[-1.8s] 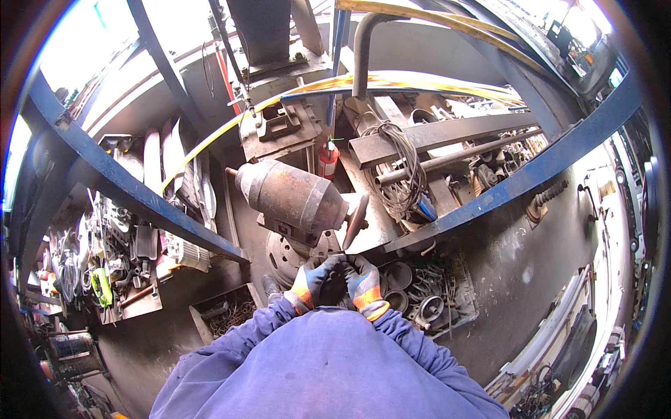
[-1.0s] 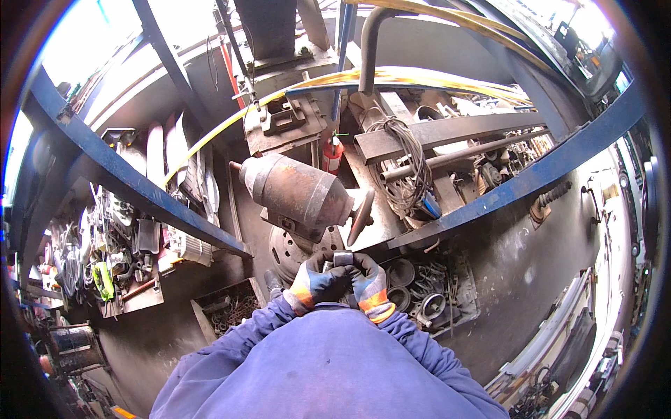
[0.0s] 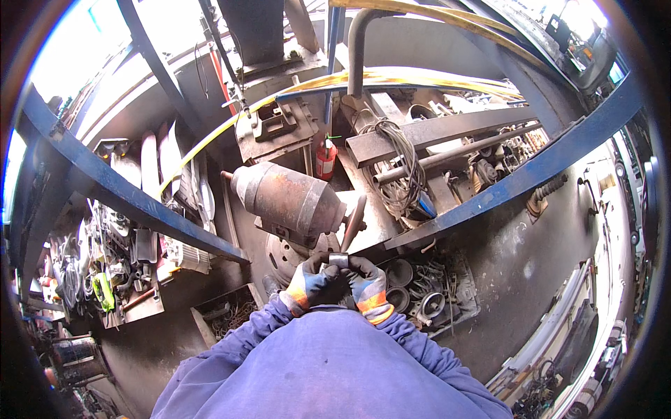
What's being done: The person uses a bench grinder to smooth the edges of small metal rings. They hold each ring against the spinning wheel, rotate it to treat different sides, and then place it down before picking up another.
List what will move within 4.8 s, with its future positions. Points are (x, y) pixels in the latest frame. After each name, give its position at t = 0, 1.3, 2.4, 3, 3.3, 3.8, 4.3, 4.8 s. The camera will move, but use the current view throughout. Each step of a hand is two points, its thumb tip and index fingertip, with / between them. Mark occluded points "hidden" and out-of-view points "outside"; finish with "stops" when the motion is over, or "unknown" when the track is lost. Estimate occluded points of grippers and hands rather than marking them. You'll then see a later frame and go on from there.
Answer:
small metal ring: (339, 260) (336, 261) (336, 261) (339, 259) (340, 259) (342, 270) (358, 289) (345, 256)
narrow metal ring: (323, 269) (321, 270) (321, 268) hidden hidden hidden (340, 294) (322, 299)
left hand: (337, 269)/(337, 259) (340, 269)/(336, 259) (339, 269)/(335, 259) (334, 262)/(338, 258) (331, 259)/(335, 260) (338, 275)/(347, 270) (357, 297)/(354, 278) (343, 257)/(346, 261)
right hand: (343, 271)/(343, 263) (344, 273)/(342, 262) (341, 269)/(341, 262) (340, 267)/(341, 260) (340, 264)/(341, 259) (348, 279)/(355, 267) (362, 301)/(373, 276) (347, 257)/(347, 254)

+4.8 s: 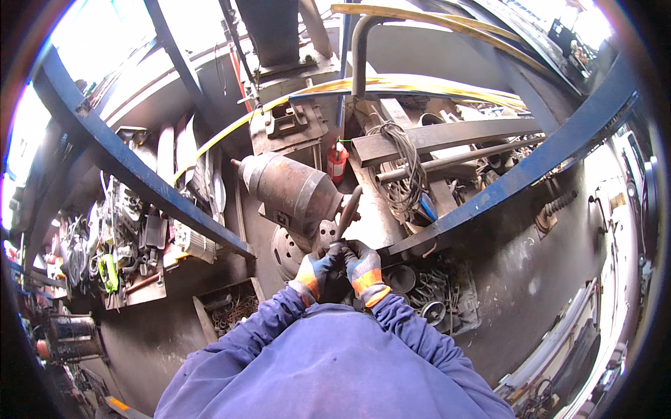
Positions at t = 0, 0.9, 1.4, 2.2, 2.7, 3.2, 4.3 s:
small metal ring: (342, 246) (345, 278) (260, 290) (224, 314) (240, 372) (221, 395) outside
narrow metal ring: (314, 284) (282, 288) (251, 300) hidden hidden hidden hidden
left hand: (339, 247)/(343, 251) (284, 287)/(299, 272) (251, 279)/(278, 288) (215, 303)/(222, 305) (225, 368)/(233, 361) (212, 399)/(211, 388) outside
right hand: (344, 248)/(344, 245) (354, 288)/(333, 285) (262, 304)/(264, 294) (292, 250)/(298, 248) (240, 337)/(239, 336) (199, 392)/(196, 386) outside

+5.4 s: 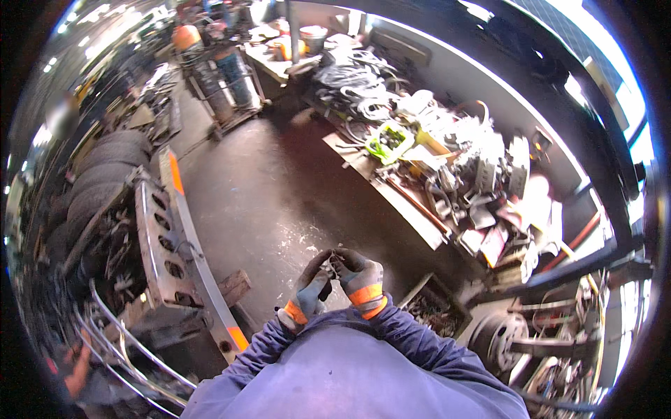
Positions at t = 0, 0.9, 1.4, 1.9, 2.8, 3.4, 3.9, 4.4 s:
small metal ring: (332, 264) (376, 179) (367, 166) (333, 137) hidden hidden hidden hidden
left hand: (326, 273)/(329, 255) (371, 173)/(375, 174) (368, 175)/(369, 176) (338, 136)/(342, 141) (309, 179)/(306, 183) (376, 151)/(374, 154) (377, 140)/(372, 137) (379, 148)/(376, 145)
right hand: (337, 265)/(339, 254) (383, 176)/(386, 173) (375, 168)/(373, 163) (337, 137)/(339, 124) (394, 153)/(399, 151) (386, 147)/(391, 149) (410, 156)/(411, 162) (403, 164)/(404, 164)

